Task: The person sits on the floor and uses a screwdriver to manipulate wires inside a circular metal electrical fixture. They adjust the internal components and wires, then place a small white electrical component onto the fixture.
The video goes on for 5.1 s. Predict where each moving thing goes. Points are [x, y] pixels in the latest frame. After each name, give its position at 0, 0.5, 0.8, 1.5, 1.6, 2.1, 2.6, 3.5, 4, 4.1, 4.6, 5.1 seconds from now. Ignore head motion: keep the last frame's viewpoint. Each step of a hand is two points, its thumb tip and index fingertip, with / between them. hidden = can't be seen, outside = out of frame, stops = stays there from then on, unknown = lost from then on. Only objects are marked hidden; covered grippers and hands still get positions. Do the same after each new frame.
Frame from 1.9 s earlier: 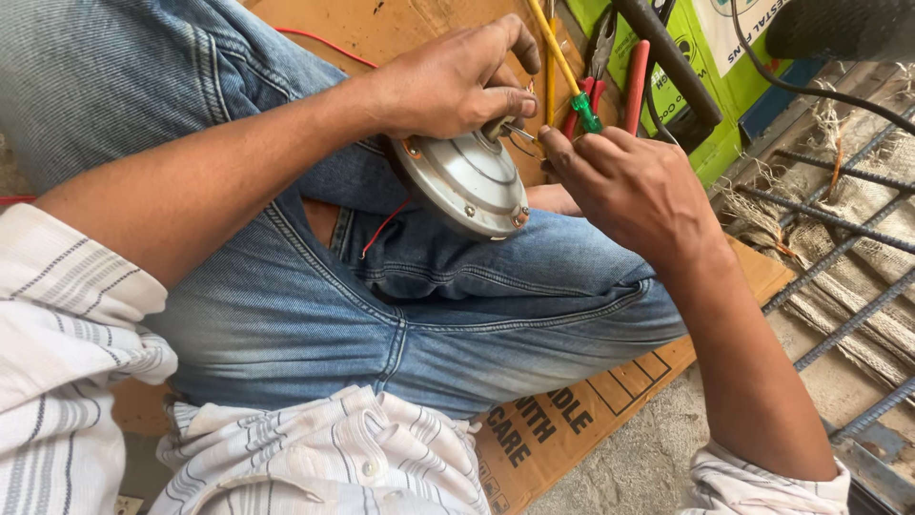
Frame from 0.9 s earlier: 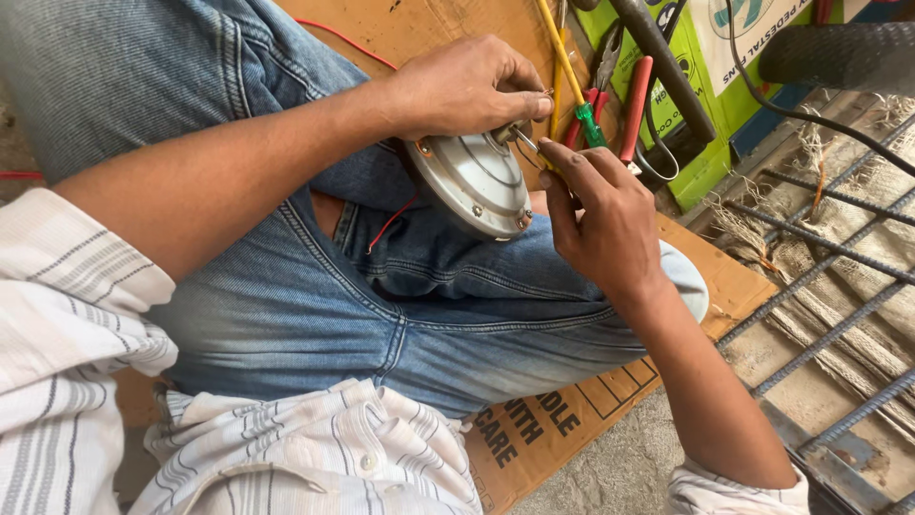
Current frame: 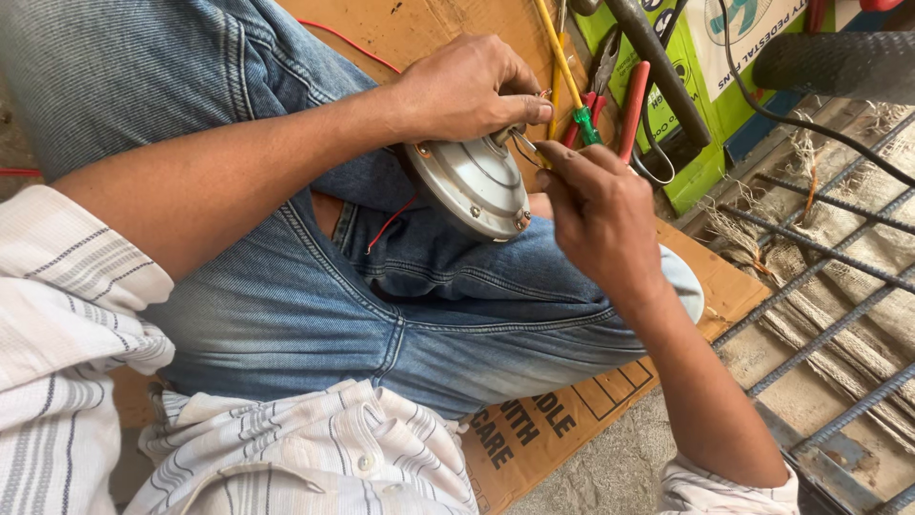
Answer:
small yellow screwdriver: [545, 160] [547, 158] [544, 151] [534, 163] [522, 148] [563, 156] [605, 165] [532, 154] [544, 158] [547, 158] [536, 164] [550, 150]
left hand: [545, 115]/[529, 108] [549, 119]/[544, 119] [542, 116]/[540, 126] [548, 116]/[542, 125] [545, 114]/[540, 129] [542, 121]/[537, 116] [547, 124]/[529, 105] [542, 121]/[522, 112] [542, 116]/[526, 109] [541, 113]/[527, 112] [541, 116]/[527, 103] [542, 114]/[530, 103]
right hand: [548, 178]/[543, 146] [555, 171]/[542, 146] [553, 159]/[542, 146] [517, 175]/[532, 163] [524, 163]/[531, 162] [522, 171]/[519, 159] [553, 141]/[592, 143] [512, 140]/[551, 135] [505, 135]/[558, 131] [508, 135]/[557, 129] [511, 144]/[546, 142] [519, 143]/[567, 127]

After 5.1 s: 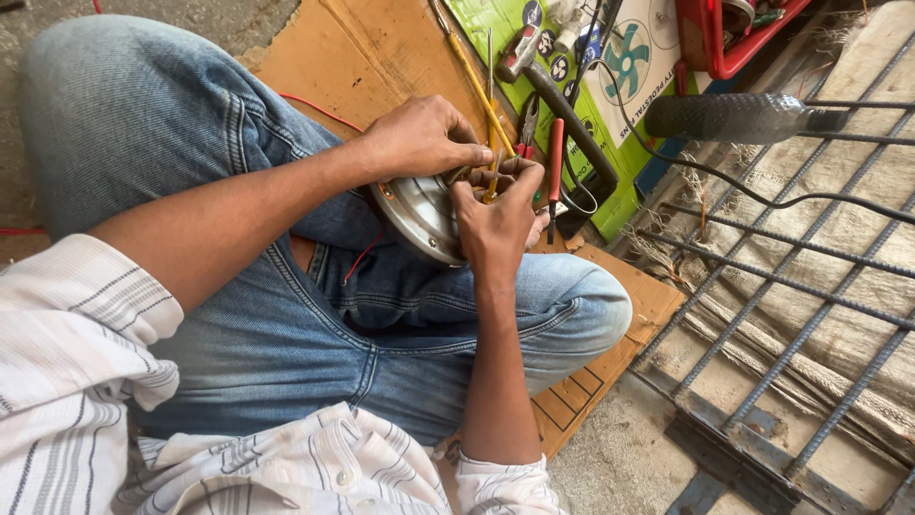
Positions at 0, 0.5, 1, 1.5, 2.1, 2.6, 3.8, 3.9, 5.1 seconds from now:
small yellow screwdriver: [492, 186] [477, 192] [495, 189] [487, 200] [503, 207] [499, 206] [485, 196] [480, 193] [500, 200]
left hand: [483, 158]/[472, 150] [485, 161]/[478, 157] [484, 157]/[471, 156] [480, 154]/[470, 151] [484, 162]/[473, 156] [487, 158]/[471, 155] [482, 153]/[466, 159] [484, 154]/[469, 150] [473, 131]/[455, 152]
right hand: [466, 181]/[504, 167] [461, 180]/[491, 173] [461, 177]/[496, 171] [448, 187]/[495, 179] [470, 187]/[494, 181] [467, 191]/[499, 185] [454, 179]/[478, 180] [458, 176]/[472, 182] [466, 185]/[486, 192]

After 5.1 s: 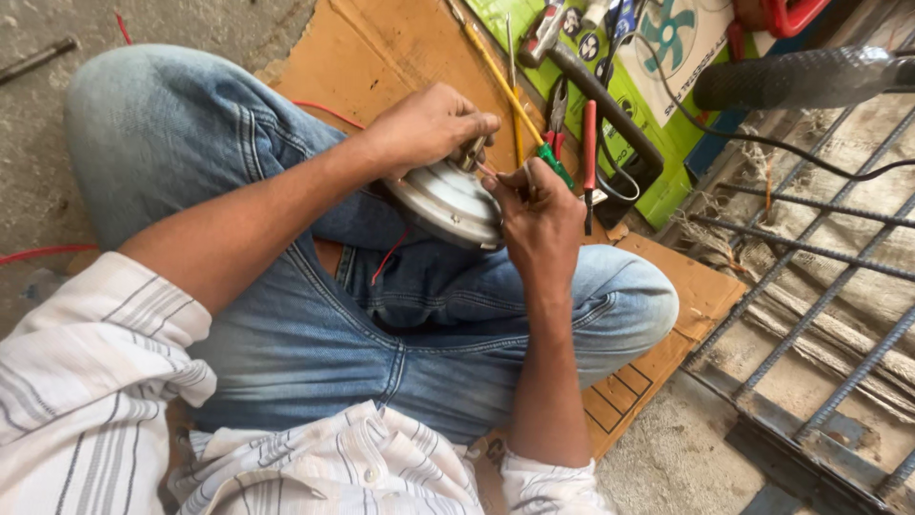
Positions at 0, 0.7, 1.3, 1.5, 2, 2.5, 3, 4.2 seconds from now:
small yellow screwdriver: [523, 192] [510, 168] [539, 93] [532, 96] [535, 100] [531, 105] [514, 178] [522, 163]
left hand: [493, 122]/[478, 146] [493, 126]/[488, 139] [493, 127]/[480, 151] [496, 129]/[487, 147] [493, 125]/[474, 113] [492, 125]/[486, 113] [495, 129]/[482, 120] [495, 146]/[489, 135]
right hand: [487, 179]/[509, 185] [489, 179]/[504, 169] [488, 97]/[492, 103] [486, 110]/[494, 104] [492, 110]/[508, 85] [488, 115]/[499, 95] [515, 195]/[516, 167] [538, 175]/[503, 154]

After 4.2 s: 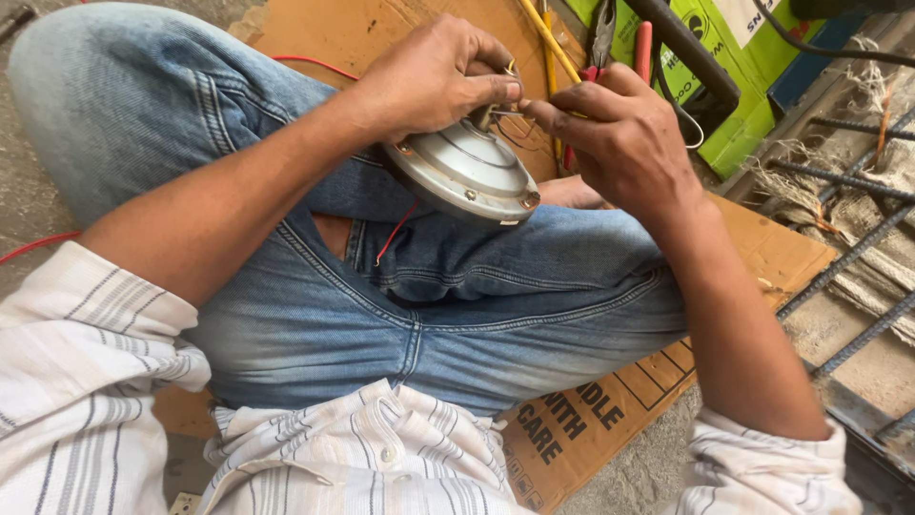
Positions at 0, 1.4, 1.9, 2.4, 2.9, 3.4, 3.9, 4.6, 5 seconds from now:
round silver fan motor: [463, 167] [466, 165] [465, 123] [465, 105] outside outside outside outside outside
small yellow screwdriver: [550, 114] [522, 109] [573, 151] [556, 138] [544, 128] [476, 101] outside [488, 87] [473, 114]
left hand: [518, 95]/[512, 80] [511, 86]/[511, 78] [491, 22]/[486, 39] [484, 11]/[472, 4] outside [485, 4]/outside outside outside outside
right hand: [571, 128]/[528, 105] [517, 113]/[524, 111] [568, 157]/[573, 146] [537, 146]/[543, 157] [514, 152]/[536, 158] [494, 35]/[455, 56] outside [448, 84]/[466, 89] [446, 79]/[467, 85]

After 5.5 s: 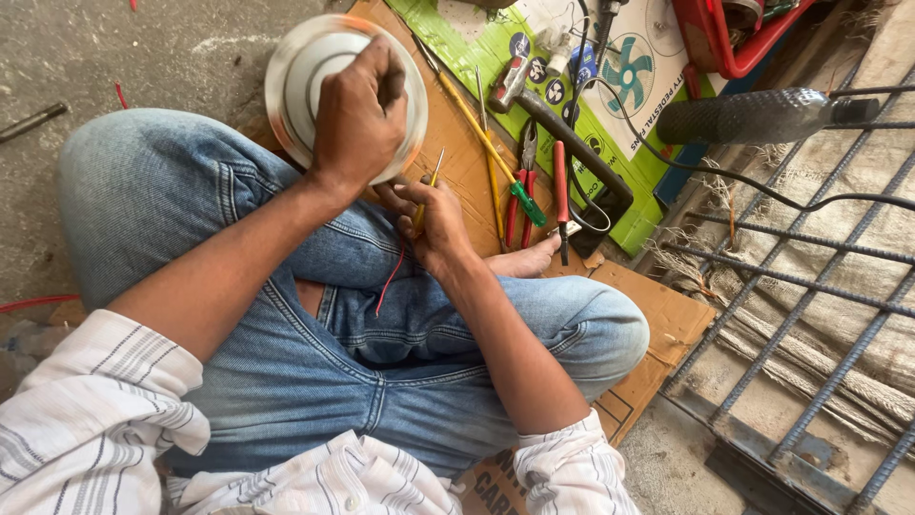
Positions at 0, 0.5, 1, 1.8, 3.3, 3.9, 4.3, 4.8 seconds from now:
round silver fan motor: [346, 100] [375, 110] stops
small yellow screwdriver: [425, 205] [428, 201] hidden hidden [555, 76] [559, 90] [493, 197] [563, 189]
dark-handled hammer: [558, 127] [558, 127] [560, 128] [642, 141] [628, 148] stops
white capacitor with terminal block: [556, 53] [556, 53] [556, 53] [556, 53] [556, 53] [546, 60] [473, 183] [501, 175]
left hand: [395, 81]/[393, 86] [427, 93]/[415, 101] [439, 135]/[424, 122] [402, 136]/[390, 109] [393, 133]/[392, 111] [407, 124]/[395, 89] [465, 195]/[480, 151] [487, 188]/[479, 133]
right hand: [405, 186]/[413, 178] [407, 183]/[413, 176] [531, 123]/[552, 107] [634, 112]/[637, 111] [558, 92]/[554, 42] [549, 99]/[549, 53] [471, 214]/[472, 160] [521, 186]/[522, 161]

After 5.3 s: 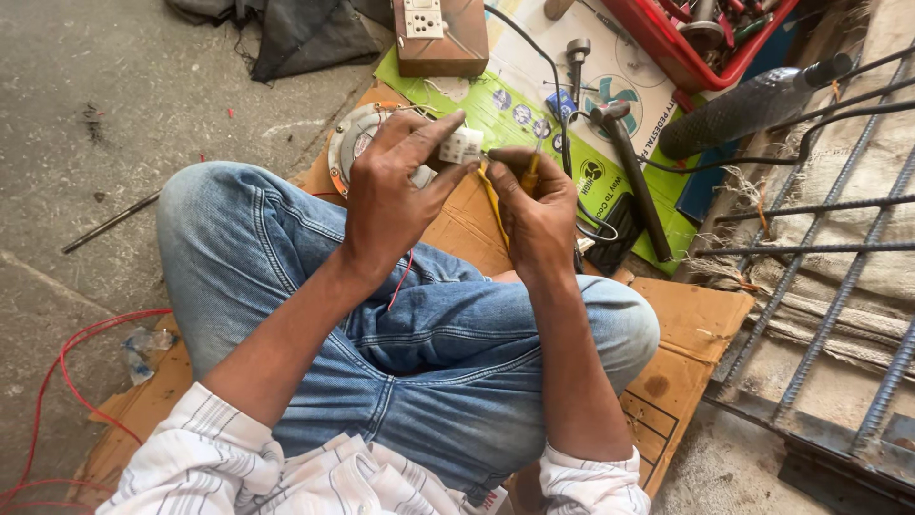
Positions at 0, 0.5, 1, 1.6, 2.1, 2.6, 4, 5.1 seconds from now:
small yellow screwdriver: [532, 170] [524, 172] [477, 194] [478, 192] [456, 194] [478, 214] [472, 224] [481, 202]
white capacitor with terminal block: [459, 146] [468, 161] [427, 185] [425, 158] [426, 181] [439, 183] [463, 175] [485, 171]
left hand: [470, 167]/[460, 111] [471, 185]/[471, 135] [437, 204]/[425, 164] [431, 155]/[426, 117] [427, 177]/[404, 117] [434, 175]/[427, 140] [441, 172]/[428, 112] [444, 115]/[426, 103]
right hand: [494, 167]/[496, 156] [490, 174]/[490, 166] [442, 194]/[444, 184] [470, 194]/[478, 146] [454, 204]/[441, 144] [482, 182]/[466, 182] [471, 190]/[466, 209] [492, 174]/[477, 188]

